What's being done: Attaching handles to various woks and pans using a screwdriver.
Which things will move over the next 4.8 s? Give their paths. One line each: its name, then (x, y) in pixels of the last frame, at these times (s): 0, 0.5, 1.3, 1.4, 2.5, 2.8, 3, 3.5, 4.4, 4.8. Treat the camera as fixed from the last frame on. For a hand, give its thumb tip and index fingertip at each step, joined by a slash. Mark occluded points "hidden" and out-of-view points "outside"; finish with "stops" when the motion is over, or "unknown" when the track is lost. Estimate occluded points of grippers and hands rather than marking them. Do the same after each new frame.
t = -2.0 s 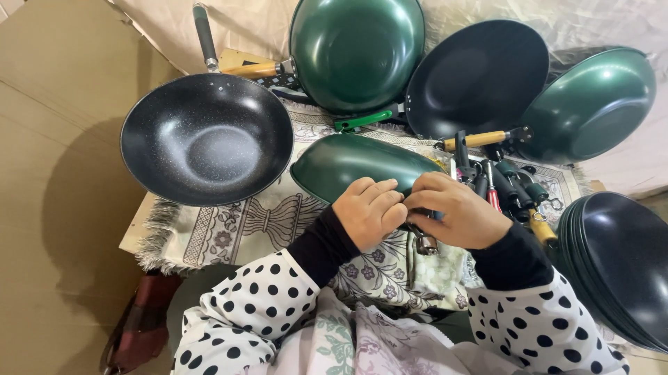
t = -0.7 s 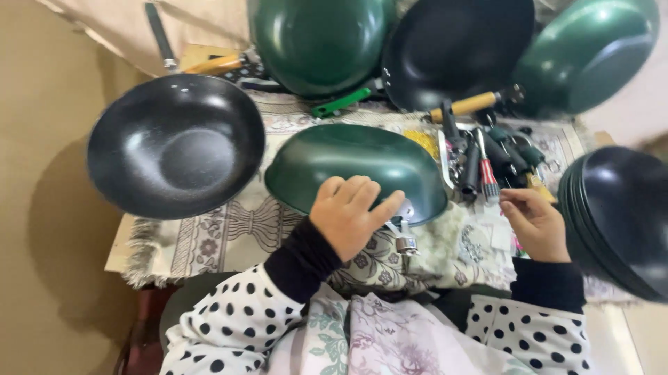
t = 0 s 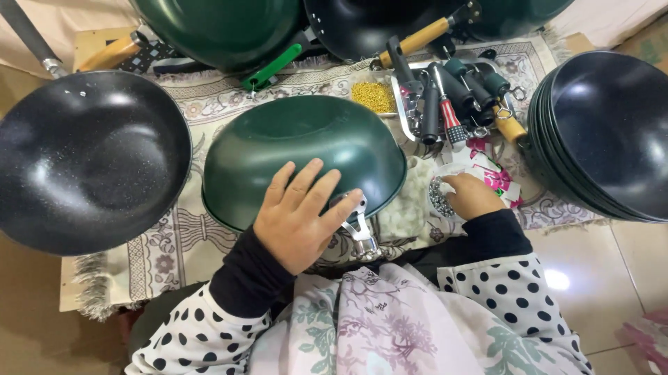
green wok with black interior and metal handle bracket: (305, 158) (302, 160) (299, 159) (298, 160) (292, 164) (294, 161) (292, 159) (283, 165) (291, 155) (298, 147)
left hand: (340, 208)/(358, 191) (343, 213)/(355, 195) (331, 207)/(342, 184) (329, 208)/(341, 184) (317, 203)/(328, 185) (316, 202)/(324, 183) (309, 200)/(318, 179) (298, 203)/(305, 181) (284, 195)/(288, 167) (286, 205)/(287, 171)
right hand: (449, 194)/(444, 180) (453, 185)/(451, 186) (388, 199)/(393, 188) (370, 196)/(375, 184) (336, 202)/(343, 200) (342, 203)/(350, 198) (360, 209)/(358, 198) (372, 219)/(332, 212) (453, 184)/(445, 169) (453, 191)/(450, 186)

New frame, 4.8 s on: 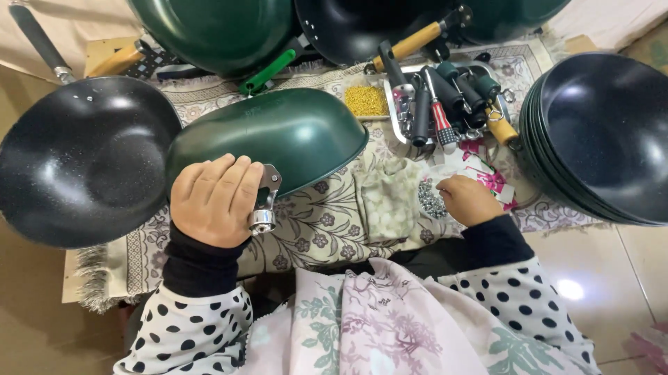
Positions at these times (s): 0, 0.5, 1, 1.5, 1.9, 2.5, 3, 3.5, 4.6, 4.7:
green wok with black interior and metal handle bracket: (268, 144) (258, 148) (258, 150) (251, 157) (247, 158) (234, 168) (225, 171) stops
left hand: (254, 199)/(259, 167) (255, 200)/(264, 172) (261, 200)/(267, 175) (260, 195)/(267, 178) (263, 190)/(268, 176) (266, 198)/(268, 182) (272, 197)/(270, 182) stops
right hand: (442, 193)/(440, 188) (445, 194)/(445, 196) (458, 193)/(456, 196) (449, 194)/(448, 197) (451, 194)/(452, 194) (434, 189)/(441, 180) (314, 191)/(303, 185) (300, 190)/(291, 185) (293, 194)/(293, 194) (293, 194)/(293, 196)

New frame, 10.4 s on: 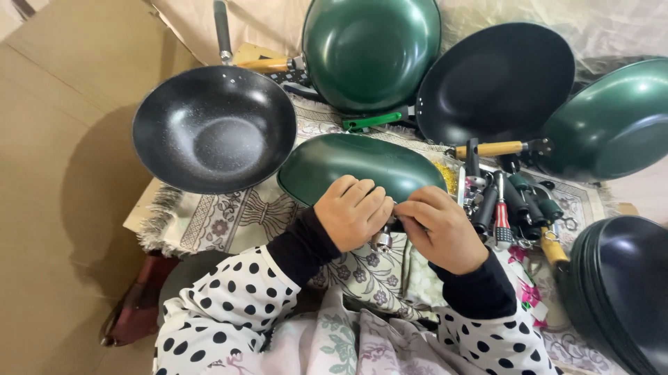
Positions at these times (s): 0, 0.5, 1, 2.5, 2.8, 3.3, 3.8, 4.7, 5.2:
left hand: (389, 209)/(388, 200) (384, 210)/(391, 200) (384, 213)/(392, 200) (385, 219)/(387, 209) (387, 220)/(388, 212) (385, 227)/(387, 216) (383, 230)/(387, 216) (384, 227)/(387, 217) (388, 227)/(387, 219)
right hand: (404, 211)/(394, 213) (399, 217)/(401, 211) (401, 219)/(402, 213) (398, 223)/(393, 222) (399, 225)/(394, 225) (399, 230)/(393, 230) stops

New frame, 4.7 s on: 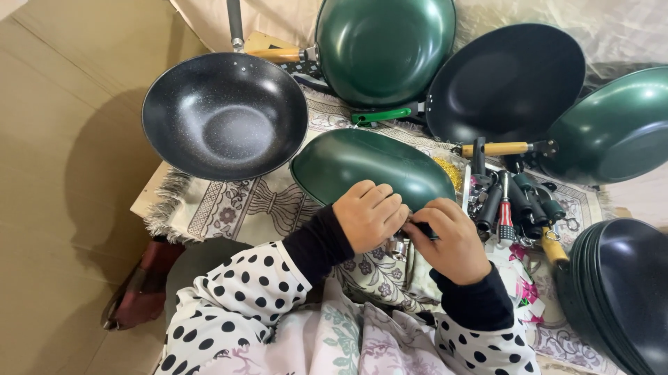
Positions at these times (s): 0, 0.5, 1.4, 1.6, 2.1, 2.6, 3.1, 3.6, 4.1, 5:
green wok with black interior and metal handle bracket: (373, 176) (372, 177) (372, 177) (372, 178) (372, 177) (375, 178) (376, 178) (381, 175) (390, 179) (417, 203)
left hand: (401, 218)/(402, 208) (404, 218)/(403, 210) (402, 220)/(402, 211) (402, 220)/(402, 212) (402, 220)/(401, 213) (401, 220)/(403, 215) (404, 222)/(404, 216) (405, 224)/(407, 215) (407, 221)/(416, 208) (347, 201)/(345, 180)
right hand: (410, 223)/(411, 220) (410, 224)/(411, 220) (415, 225)/(410, 222) (412, 226)/(411, 224) (412, 227)/(410, 224) (412, 227)/(419, 225) (411, 228)/(416, 226) (415, 226)/(417, 223) (449, 218)/(469, 192) (477, 214)/(484, 211)

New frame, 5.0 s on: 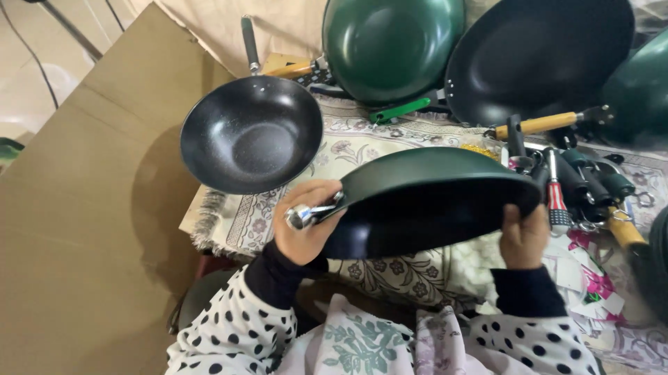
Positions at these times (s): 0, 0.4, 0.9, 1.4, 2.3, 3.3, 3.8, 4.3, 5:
green wok with black interior and metal handle bracket: (430, 202) (426, 226) (413, 218) (410, 220) (404, 210) (404, 210) (414, 216) (418, 219) (415, 221)
red-handled screwdriver: (555, 195) (555, 195) (555, 195) (555, 195) (554, 189) (464, 196) (404, 206) (385, 191) (383, 193)
left hand: (348, 206)/(343, 187) (346, 193)/(347, 181) (340, 196)/(337, 192) (340, 193)/(329, 198) (549, 206)/(543, 199) (457, 180)/(462, 171) (345, 172)/(348, 164) (341, 175)/(346, 162) (330, 182)/(346, 163)
right hand: (511, 208)/(520, 204) (507, 203)/(512, 194) (493, 200)/(493, 192) (490, 205)/(494, 190) (540, 218)/(558, 203) (465, 220)/(477, 189) (414, 224)/(412, 202) (404, 205)/(394, 187) (404, 203)/(389, 187)

